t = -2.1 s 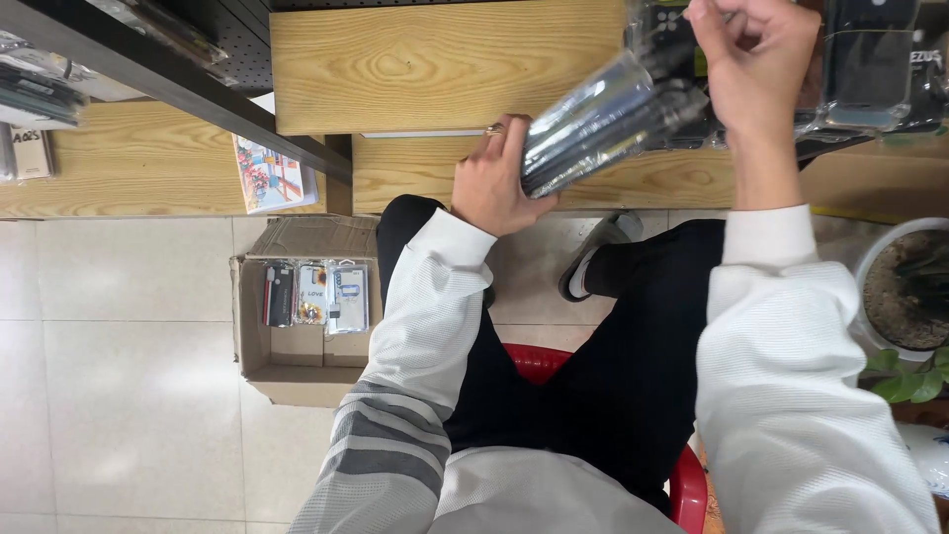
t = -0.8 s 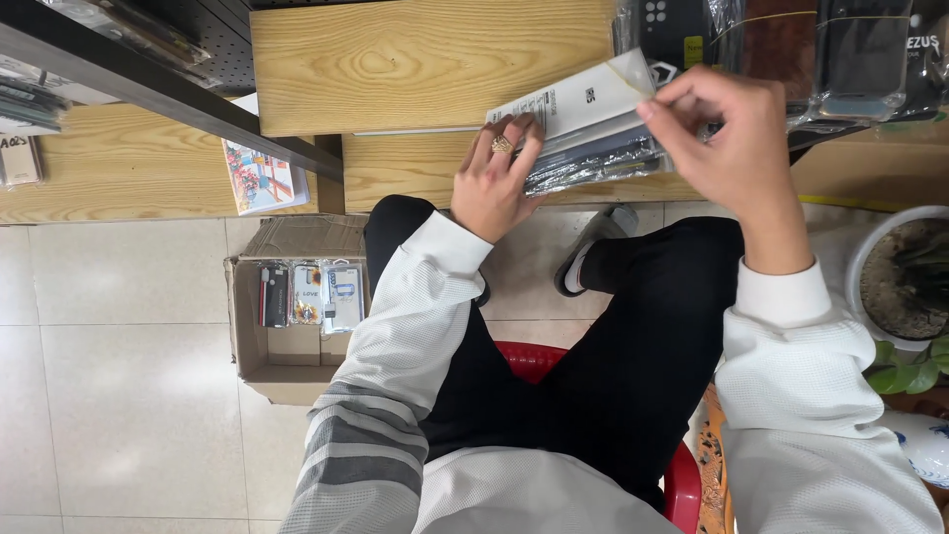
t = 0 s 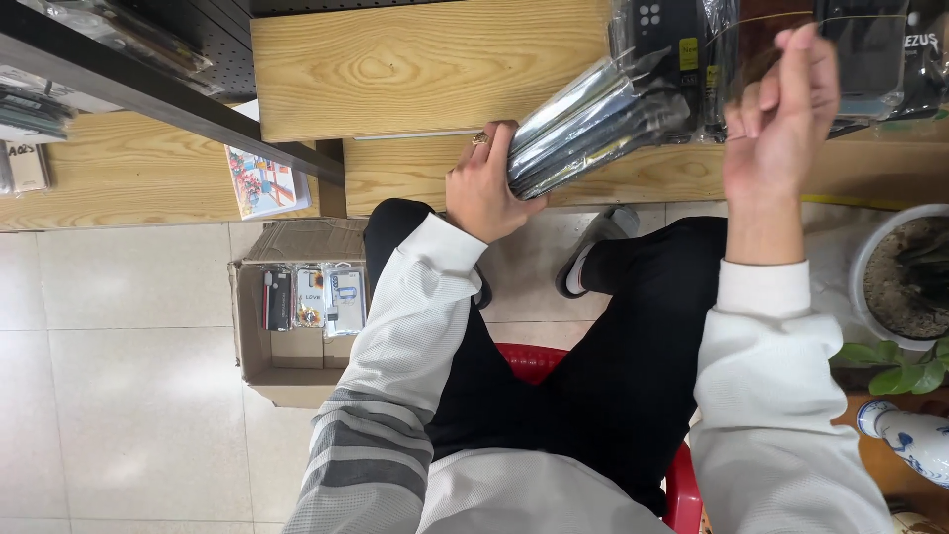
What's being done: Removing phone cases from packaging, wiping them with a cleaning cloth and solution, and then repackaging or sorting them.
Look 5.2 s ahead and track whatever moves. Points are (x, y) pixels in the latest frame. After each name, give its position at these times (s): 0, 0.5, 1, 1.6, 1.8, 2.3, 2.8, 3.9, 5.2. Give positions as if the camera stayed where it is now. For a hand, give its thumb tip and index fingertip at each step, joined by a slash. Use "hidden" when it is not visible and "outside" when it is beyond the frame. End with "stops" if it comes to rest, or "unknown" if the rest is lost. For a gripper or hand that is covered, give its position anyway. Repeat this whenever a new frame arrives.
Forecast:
stack of plastic-wrapped phone cases: (596, 126) (526, 92) (520, 72) (529, 67) (535, 69) (556, 60) (552, 62) stops
grey cleaning cloth: hidden hidden (725, 297) (725, 297) (715, 304) (714, 299) (743, 290) (715, 309) (746, 308)
left hand: (549, 195)/(511, 140) (530, 136)/(500, 130) (547, 110)/(494, 125) (554, 99)/(538, 117) (557, 102)/(541, 117) (577, 106)/(547, 99) (565, 106)/(543, 106) stops
right hand: (808, 38)/(782, 47) (784, 134)/(776, 146) (631, 198)/(633, 200) (697, 298)/(692, 295) (643, 322)/(657, 315) (650, 323)/(666, 316) (668, 314)/(675, 325) (655, 318)/(653, 318) (686, 315)/(674, 333)

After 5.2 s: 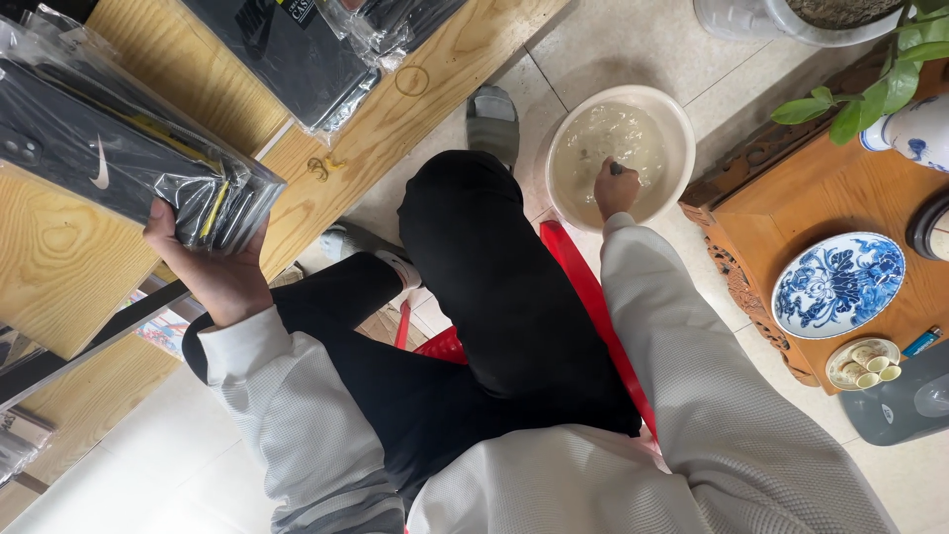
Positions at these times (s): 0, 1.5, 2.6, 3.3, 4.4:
stack of plastic-wrapped phone cases: (116, 148) (137, 154) stops
grey cleaning cloth: (614, 171) (650, 184) (712, 257) (677, 199) (705, 246)
left hand: (158, 207)/(183, 182) (444, 240)/(469, 233) (693, 219)/(698, 219) (648, 196)/(647, 209) (686, 204)/(690, 213)
right hand: (611, 158)/(607, 186) (662, 190)/(666, 190) (714, 238)/(687, 211) (661, 227)/(675, 193) (704, 266)/(683, 227)

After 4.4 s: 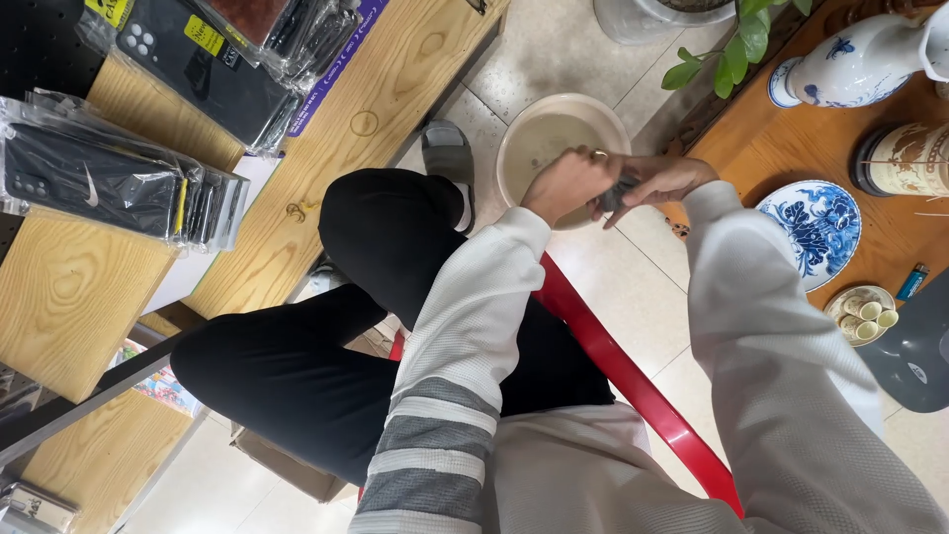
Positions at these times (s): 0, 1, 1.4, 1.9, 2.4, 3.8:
grey cleaning cloth: (612, 193) (599, 183) (591, 181) (597, 172) hidden hidden
left hand: (598, 167)/(603, 173) (585, 185)/(587, 189) (588, 188)/(584, 189) (593, 183)/(582, 175) (598, 163)/(601, 177) (586, 192)/(584, 195)
right hand: (612, 209)/(593, 183) (598, 182)/(594, 152) (595, 169)/(590, 151) (598, 198)/(586, 149) (598, 217)/(568, 204) (597, 177)/(592, 162)

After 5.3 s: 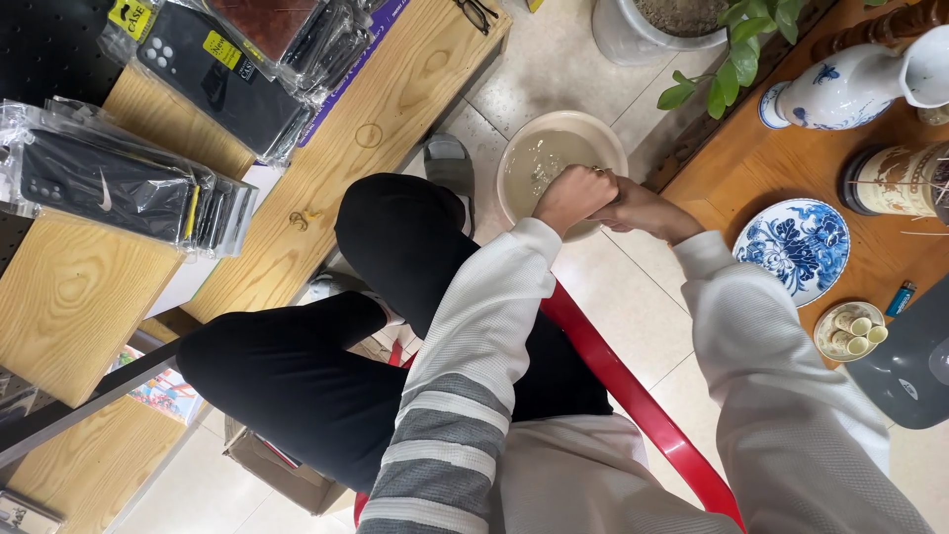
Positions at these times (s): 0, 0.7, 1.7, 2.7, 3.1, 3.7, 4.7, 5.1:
grey cleaning cloth: hidden hidden hidden hidden hidden hidden (303, 332) (325, 347)
left hand: (599, 177)/(599, 191) (578, 197)/(581, 202) (580, 195)/(579, 199) (582, 198)/(580, 200) (581, 199)/(581, 200) (582, 194)/(581, 200) (306, 367)/(313, 349) (329, 342)/(332, 342)
right hand: (584, 214)/(589, 204) (597, 201)/(593, 167) (597, 187)/(592, 172) (598, 187)/(593, 174) (598, 186)/(594, 173) (602, 185)/(595, 172) (318, 352)/(310, 322) (339, 372)/(337, 351)

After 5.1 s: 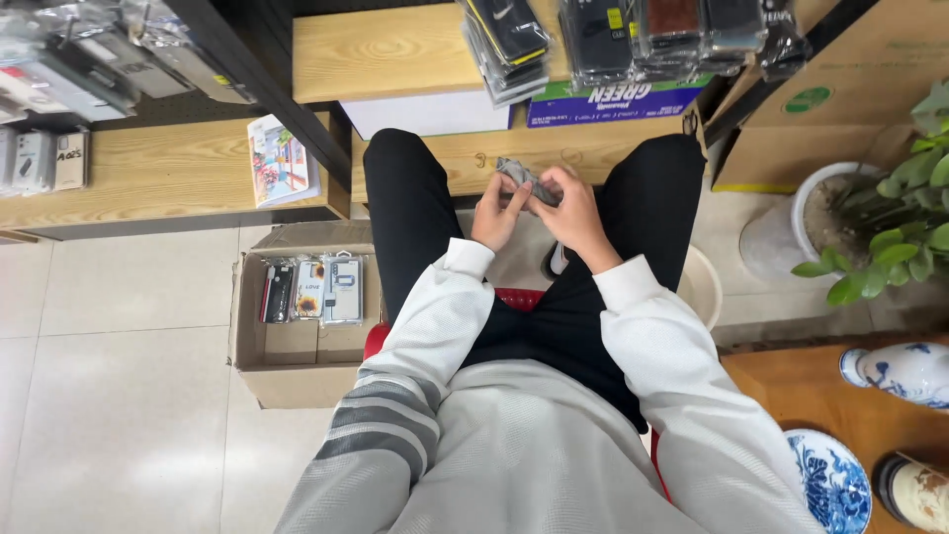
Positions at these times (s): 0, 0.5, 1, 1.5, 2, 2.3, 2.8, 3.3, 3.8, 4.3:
grey cleaning cloth: (528, 181) (528, 175) (529, 188) (541, 188) (540, 194) (543, 188) (541, 207) (546, 198) (541, 195) (529, 198)
left hand: (528, 184)/(518, 192) (507, 177)/(510, 184) (535, 187)/(522, 169) (539, 220)/(538, 176) (541, 194)/(533, 205) (528, 188)/(517, 190) (529, 211)/(542, 197) (541, 207)/(532, 192) (540, 191)/(532, 184) (519, 174)/(516, 173)
right hand: (524, 199)/(540, 185) (552, 176)/(551, 175) (530, 191)/(548, 178) (550, 182)/(562, 179) (556, 194)/(568, 175) (553, 196)/(575, 169) (538, 215)/(537, 198) (567, 175)/(565, 174) (571, 173)/(564, 164) (558, 167)/(554, 170)

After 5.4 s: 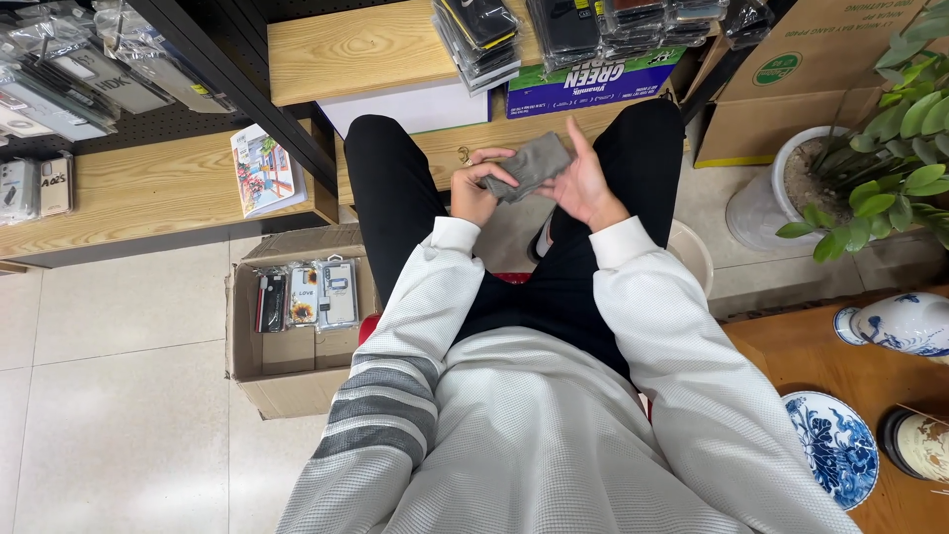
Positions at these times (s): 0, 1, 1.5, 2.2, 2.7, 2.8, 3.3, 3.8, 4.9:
grey cleaning cloth: (529, 166) (756, 224) (729, 248) (729, 233) (757, 234) hidden hidden hidden (756, 252)
left hand: (518, 179)/(516, 183) (702, 212)/(740, 200) (726, 232)/(741, 232) (743, 223)/(716, 250) (744, 249)/(747, 237) (752, 256)/(746, 249) (717, 248)/(700, 250) (724, 240)/(708, 250) (731, 237)/(715, 241)
right hand: (567, 118)/(530, 143) (803, 187)/(762, 196) (707, 257)/(706, 255) (717, 252)/(739, 209) (755, 264)/(740, 223) (748, 277)/(766, 250) (705, 259)/(708, 233) (731, 230)/(733, 224) (752, 247)/(745, 238)

